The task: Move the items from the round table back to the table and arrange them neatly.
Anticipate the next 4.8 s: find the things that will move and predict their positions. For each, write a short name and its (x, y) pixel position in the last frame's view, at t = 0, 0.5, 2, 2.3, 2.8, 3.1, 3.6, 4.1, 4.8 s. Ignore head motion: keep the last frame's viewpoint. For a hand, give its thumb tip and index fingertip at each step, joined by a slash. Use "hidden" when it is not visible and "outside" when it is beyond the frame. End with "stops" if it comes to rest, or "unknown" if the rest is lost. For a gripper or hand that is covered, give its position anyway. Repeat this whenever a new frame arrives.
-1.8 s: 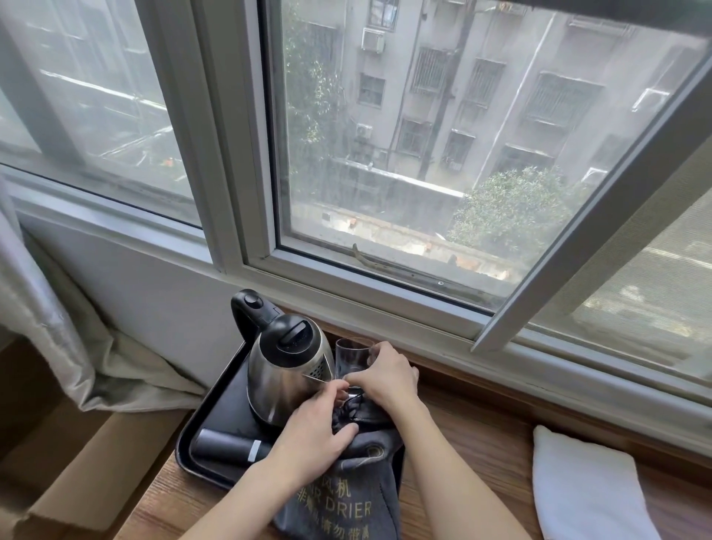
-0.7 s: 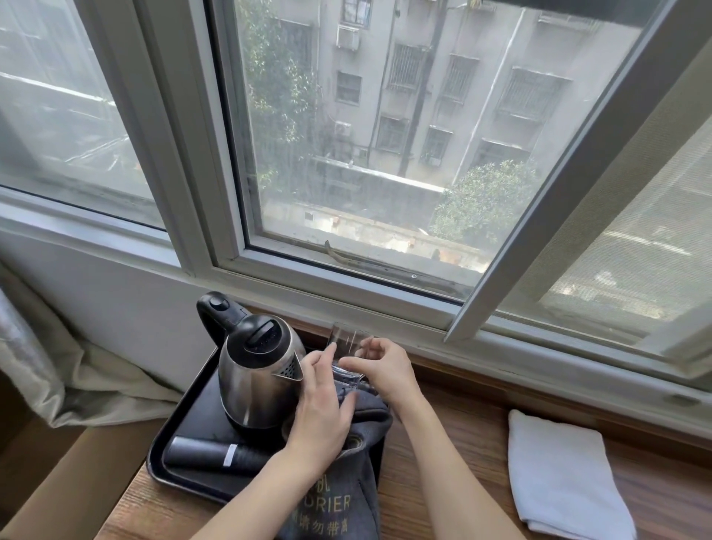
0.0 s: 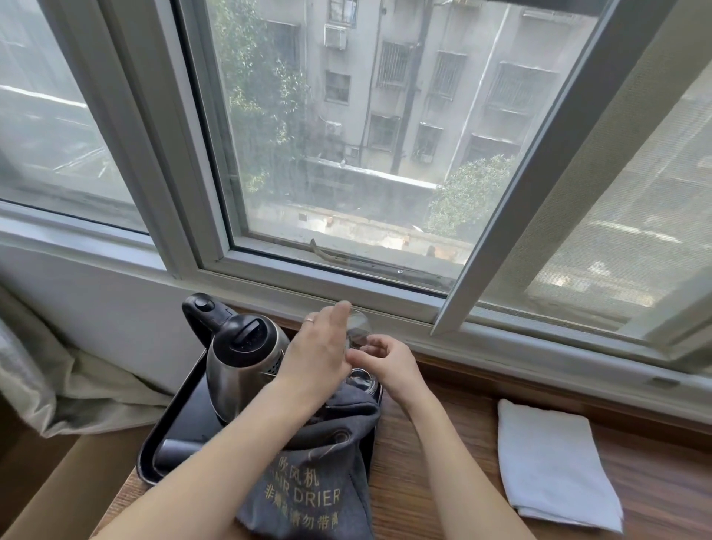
clear drinking glass: (353, 330) (331, 358) (319, 361) stops
gray drawstring hair dryer bag: (317, 468) (317, 468) (317, 468) (317, 468) (321, 473) (314, 478) (325, 463) (329, 452) (335, 442)
left hand: (347, 352)/(347, 306) (330, 370)/(335, 334) (358, 387)/(369, 347) (362, 393)/(370, 359) (314, 418)/(322, 385) (298, 411)/(312, 375) (308, 382)/(320, 375) (322, 367)/(331, 353) (322, 433)/(326, 419)
right hand: (343, 355)/(362, 339) (342, 380)/(356, 333) (378, 391)/(368, 364) (365, 405)/(365, 369) (363, 398)/(374, 394) (354, 409)/(358, 412) (380, 373)/(378, 391) (377, 373)/(378, 388) (360, 411)/(384, 386)

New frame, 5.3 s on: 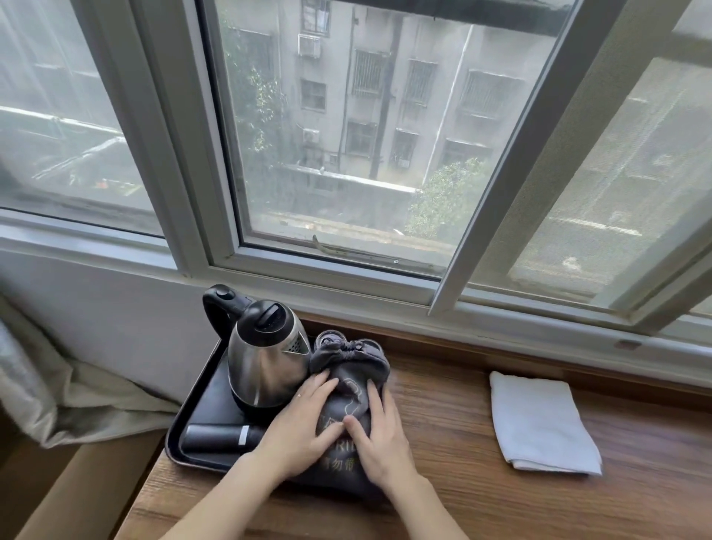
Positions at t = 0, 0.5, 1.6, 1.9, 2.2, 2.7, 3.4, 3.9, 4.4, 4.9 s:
gray drawstring hair dryer bag: (343, 418) (342, 410) (345, 408) (341, 406) (357, 408) stops
left hand: (344, 420)/(338, 373) (327, 446)/(316, 387) (339, 478)/(323, 390) (319, 478)/(300, 394) (270, 456)/(259, 401) (192, 446)/(211, 413) (189, 426)/(213, 407) (188, 437)/(212, 417) (193, 451)/(211, 426) (212, 441)/(229, 397)
right hand: (353, 419)/(372, 375) (330, 449)/(378, 399) (322, 475)/(370, 400) (315, 454)/(357, 396) (276, 459)/(295, 411) (255, 448)/(260, 415) (268, 433)/(265, 418) (264, 435)/(264, 427) (248, 457)/(252, 428) (236, 429)/(261, 396)

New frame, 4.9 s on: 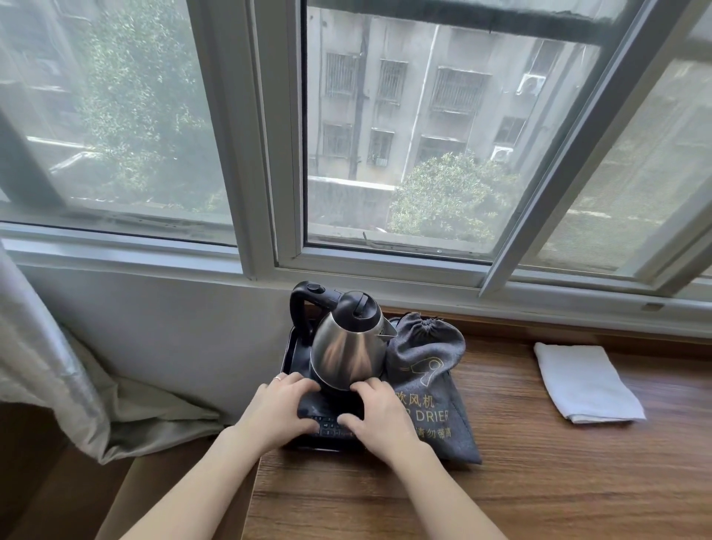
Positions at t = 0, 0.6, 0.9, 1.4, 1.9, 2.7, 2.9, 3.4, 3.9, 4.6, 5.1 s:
left hand: (319, 423)/(321, 385) (448, 435)/(450, 388) (569, 476)/(568, 423) outside outside outside outside outside outside outside outside
right hand: (339, 410)/(350, 380) (450, 406)/(479, 379) (565, 456)/(606, 432) outside outside outside outside outside outside outside outside

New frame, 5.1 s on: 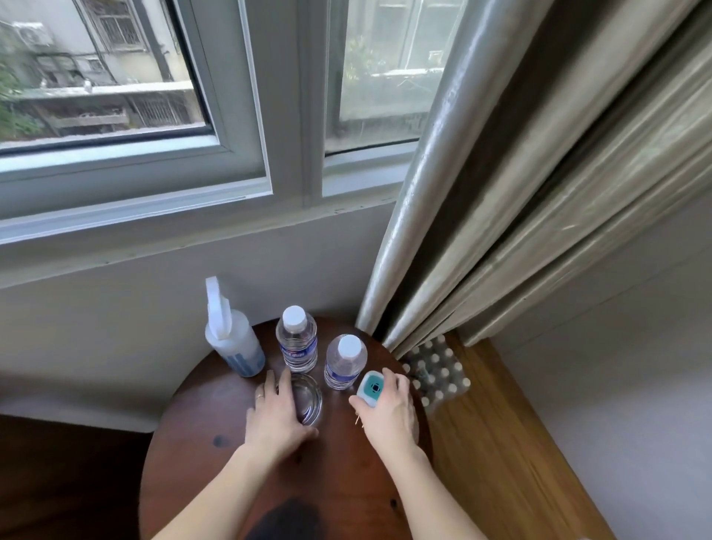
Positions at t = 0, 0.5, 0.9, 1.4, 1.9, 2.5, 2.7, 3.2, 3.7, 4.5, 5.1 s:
round glass ashtray: (297, 400) (288, 403) (226, 420) outside outside hidden hidden hidden hidden hidden hidden
white and teal plug-in mosquito repeller: (373, 389) (365, 400) (305, 421) (69, 503) outside hidden hidden hidden hidden hidden hidden
left hand: (320, 430)/(286, 364) (304, 435)/(276, 372) (242, 462)/(205, 379) outside outside unknown
right hand: (354, 393)/(387, 365) (345, 403)/(377, 376) (277, 429)/(317, 390) outside/(79, 469) outside unknown

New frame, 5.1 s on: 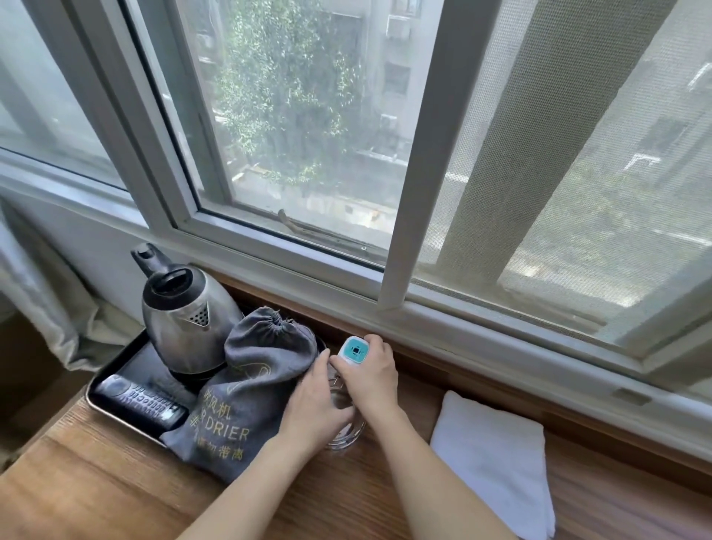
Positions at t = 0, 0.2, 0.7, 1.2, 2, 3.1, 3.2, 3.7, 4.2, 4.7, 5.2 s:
left hand: (359, 403)/(325, 345) (352, 396)/(323, 339) (355, 394)/(323, 336) (377, 402)/(356, 342) outside/(571, 504) outside outside outside outside outside outside
right hand: (333, 355)/(362, 340) (329, 351)/(359, 340) (331, 353)/(366, 336) (379, 378)/(407, 363) outside/(615, 532) outside outside outside outside outside outside

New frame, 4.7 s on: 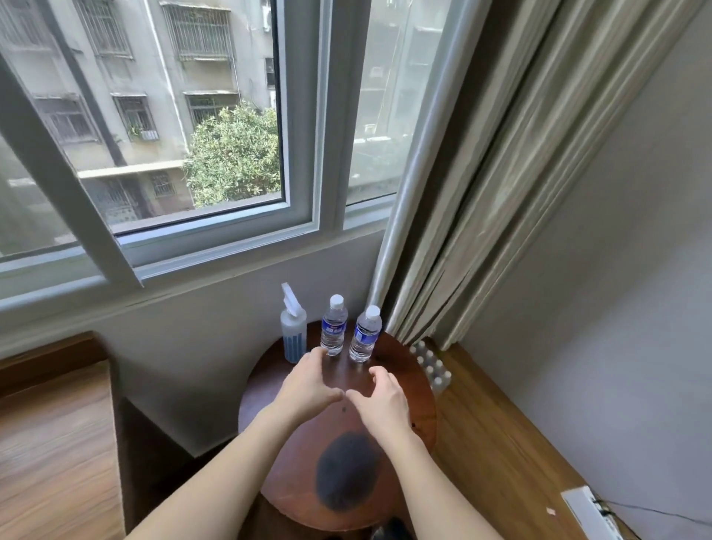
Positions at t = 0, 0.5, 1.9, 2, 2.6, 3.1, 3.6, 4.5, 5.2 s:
water bottle with blue label: (334, 326) (336, 323) (324, 333) (312, 334) (135, 379) outside outside outside outside
water bottle with blue label: (365, 334) (365, 334) (354, 328) (343, 329) (169, 379) outside outside outside outside
left hand: (345, 392)/(327, 347) (353, 327)/(343, 311) (334, 321)/(323, 304) (323, 324)/(310, 304) (107, 388)/(72, 354) outside outside unknown
right hand: (348, 388)/(370, 367) (369, 341)/(392, 321) (343, 323)/(355, 309) (330, 325)/(345, 309) (114, 384)/(162, 348) outside outside unknown

